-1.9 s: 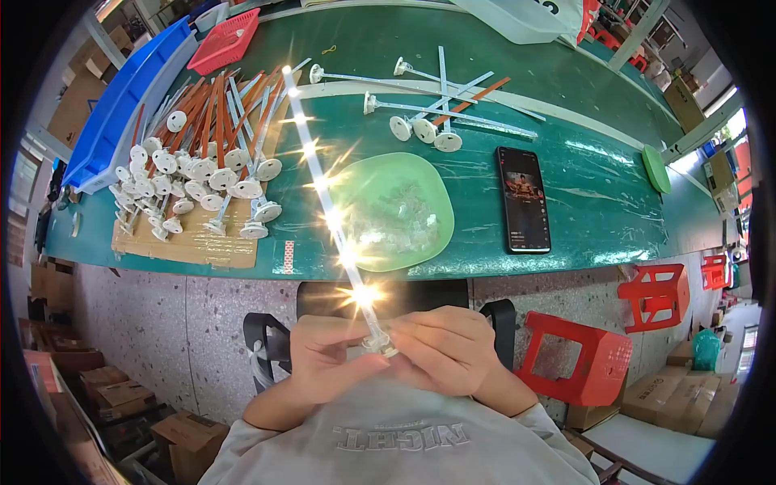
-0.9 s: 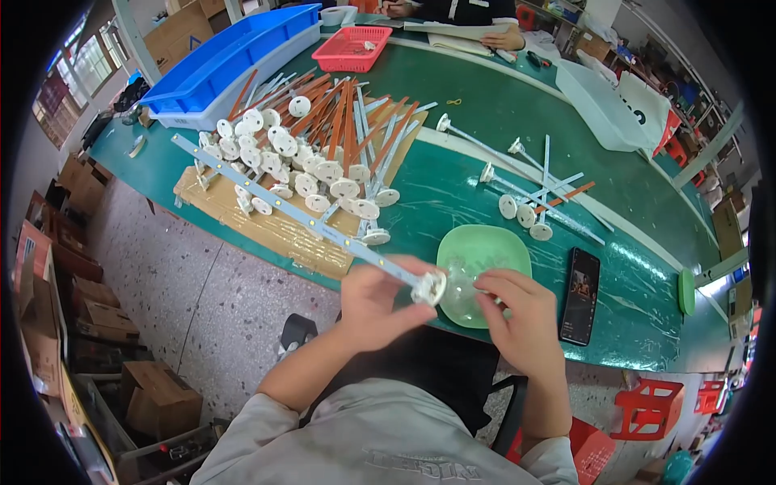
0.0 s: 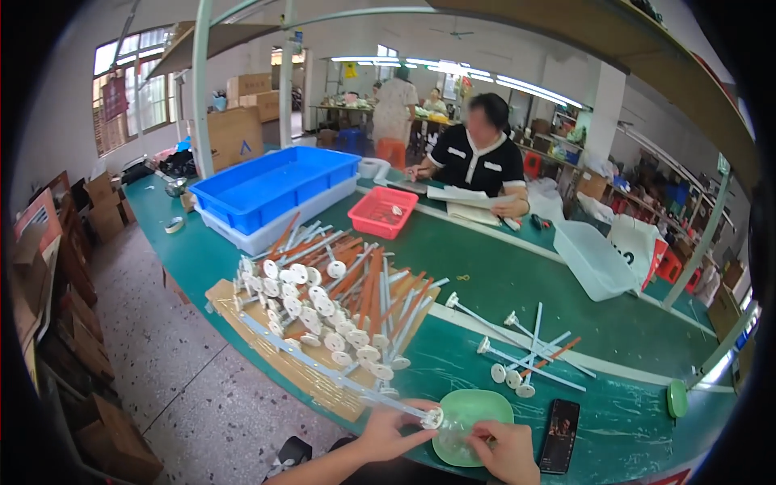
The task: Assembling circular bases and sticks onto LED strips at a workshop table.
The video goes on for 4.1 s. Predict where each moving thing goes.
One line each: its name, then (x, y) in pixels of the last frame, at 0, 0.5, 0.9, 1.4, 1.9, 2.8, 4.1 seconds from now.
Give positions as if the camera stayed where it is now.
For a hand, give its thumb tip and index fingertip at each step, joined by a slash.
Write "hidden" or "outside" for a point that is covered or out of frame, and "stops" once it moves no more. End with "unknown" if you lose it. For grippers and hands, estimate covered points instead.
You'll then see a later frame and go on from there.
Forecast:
LED strip with round white base: (339, 378) (388, 370) (424, 361) (417, 376) (356, 460) (340, 475) (397, 479)
left hand: (435, 432)/(439, 407) (447, 418)/(443, 393) (459, 409)/(450, 391) (468, 419)/(456, 398) outside outside outside/(442, 480)
right hand: (476, 441)/(477, 435) (486, 425)/(483, 417) (484, 399)/(489, 391) (511, 396)/(517, 382) (478, 465)/(484, 457) outside outside

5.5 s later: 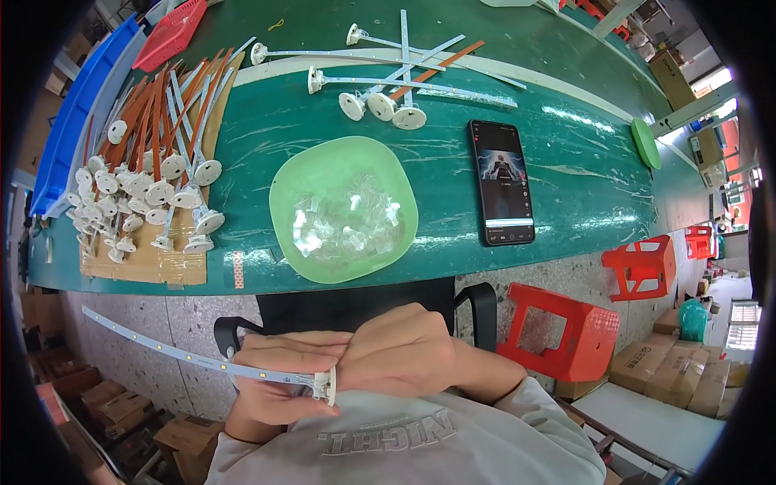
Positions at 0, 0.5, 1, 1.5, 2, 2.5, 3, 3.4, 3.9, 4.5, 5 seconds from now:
LED strip with round white base: (212, 364) (225, 373) (236, 392) (236, 397) (125, 251) hidden hidden hidden hidden hidden hidden
LED strip with round white base: (343, 56) (343, 56) (343, 56) (343, 56) (343, 56) (343, 56) (343, 56) (343, 56) (346, 60) (324, 63) outside
left hand: (344, 414)/(336, 358) (355, 419)/(350, 368) (355, 407)/(326, 353) (360, 404)/(338, 351) (261, 327)/(225, 261) (191, 219)/(176, 203) (189, 192)/(158, 155) (304, 93)/(316, 68) (286, 59)/(309, 46) (240, 72)/(269, 44) (268, 42)/(266, 41)
right hand: (348, 381)/(347, 375) (361, 391)/(358, 386) (356, 384)/(353, 377) (364, 379)/(359, 374) (405, 255)/(406, 257) (421, 233)/(427, 233) stops

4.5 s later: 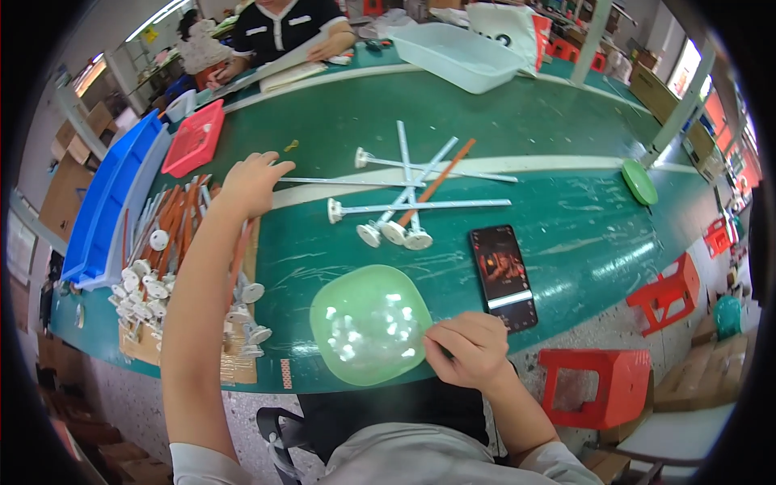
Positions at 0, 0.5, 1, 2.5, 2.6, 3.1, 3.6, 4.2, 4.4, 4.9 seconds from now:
LED strip with round white base: (339, 182) (311, 123) (279, 127) (364, 322) (338, 340) (314, 370) (352, 374) (314, 377) (298, 379) (223, 392)
left hand: (267, 192)/(289, 165) (289, 167)/(287, 164) (264, 176)/(262, 167) (398, 418)/(386, 433) (398, 432)/(394, 435) outside/(390, 441) (400, 481)/(395, 426) outside/(389, 440) outside/(379, 440) (353, 427)/(321, 383)
right hand: (437, 332)/(439, 332) (438, 336)/(440, 335) (440, 376)/(445, 376) (406, 451)/(399, 452) (412, 460)/(406, 464) (410, 466)/(413, 469) (424, 451)/(418, 454) (419, 466)/(415, 468) (412, 463)/(405, 470) (405, 406)/(398, 400)

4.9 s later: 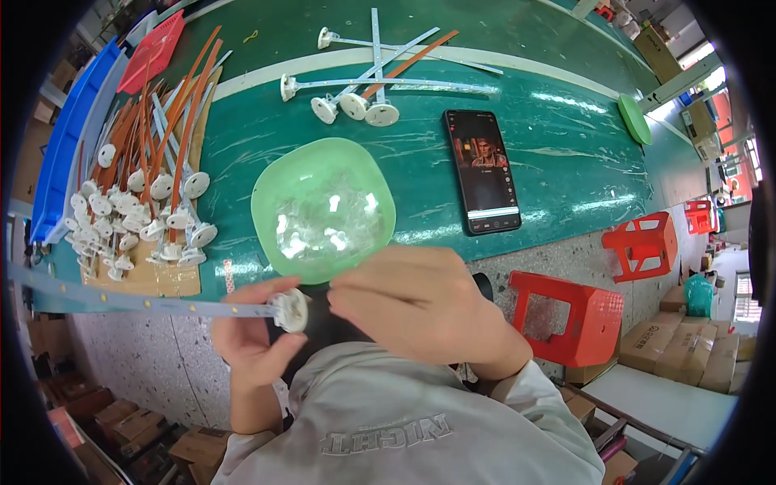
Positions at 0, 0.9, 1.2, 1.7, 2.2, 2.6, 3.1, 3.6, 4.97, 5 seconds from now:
LED strip with round white base: (155, 306) (162, 286) (160, 284) (157, 279) (155, 282) (151, 281) (170, 336) (205, 402) (212, 439) (212, 439)
left hand: (302, 340)/(263, 286) (292, 322)/(261, 268) (293, 316)/(266, 268) (291, 309)/(266, 268) (293, 308)/(269, 268) (294, 305)/(269, 265) (309, 359)/(273, 313) (386, 451)/(366, 403) (393, 480)/(360, 441) (393, 482)/(359, 442)
right hand: (359, 310)/(349, 302) (324, 256)/(313, 246) (335, 244)/(332, 234) (334, 230)/(338, 223) (356, 303)/(343, 283) (408, 305)/(391, 288) (393, 336)/(380, 339) (366, 350)/(361, 349) (347, 367)/(340, 360) (347, 367)/(340, 361)

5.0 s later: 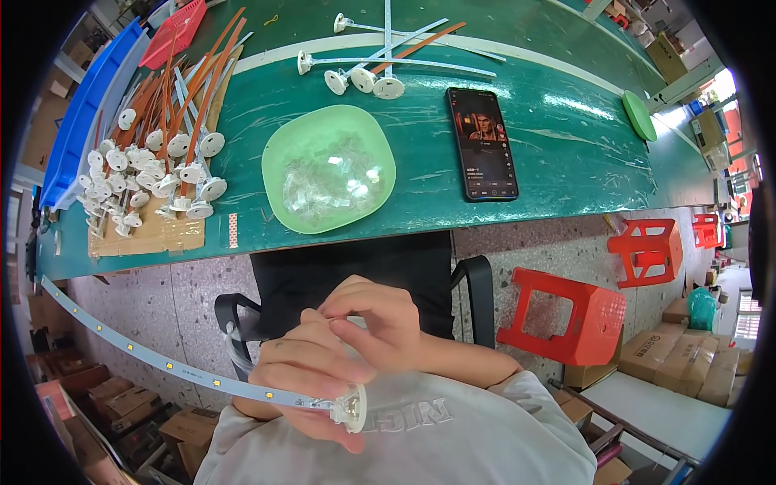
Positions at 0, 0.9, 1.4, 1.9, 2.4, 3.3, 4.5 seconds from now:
LED strip with round white base: (188, 372) (248, 331) (251, 321) (242, 328) (231, 309) (251, 334) (216, 326)
left hand: (373, 448)/(338, 388) (351, 367)/(321, 302) (354, 351)/(325, 295) (357, 350)/(337, 304) (351, 358)/(348, 316) (360, 349)/(344, 297) (351, 378)/(349, 324)
right hand: (338, 324)/(331, 313) (386, 305)/(386, 306) (376, 315)/(370, 312) (372, 321)/(365, 315) (366, 337)/(365, 329) (366, 323)/(365, 315) (355, 353)/(357, 343)

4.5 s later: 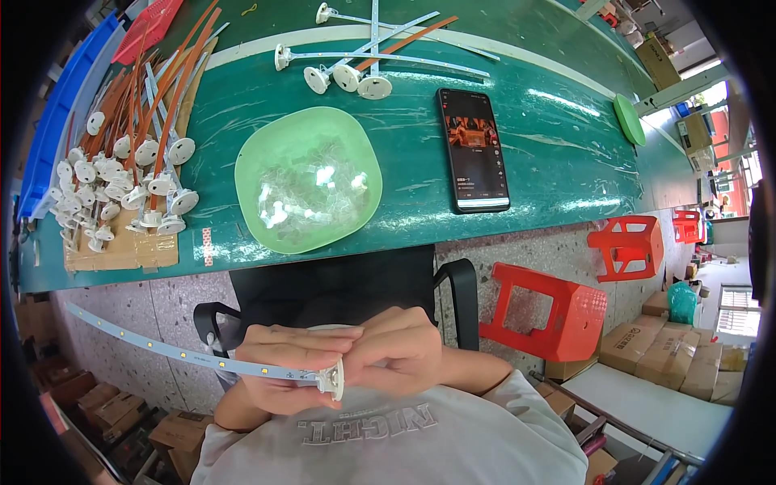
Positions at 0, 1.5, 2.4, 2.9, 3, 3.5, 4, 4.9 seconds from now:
LED strip with round white base: (383, 57) (383, 57) (378, 36) (211, 340) (181, 338) (199, 205) (197, 227) (193, 215)
left hand: (343, 402)/(338, 351) (155, 140)/(134, 110) (271, 92)/(275, 61) (242, 390)/(245, 333) (235, 372)/(245, 325) (250, 379)/(286, 305) (281, 404)/(304, 312) (287, 390)/(299, 304)
right hand: (346, 378)/(348, 369) (396, 180)/(402, 189) (348, 206)/(370, 216) (272, 375)/(260, 372) (271, 372)/(263, 375) (291, 370)/(277, 374) (315, 367)/(307, 363) (317, 362)/(298, 358)

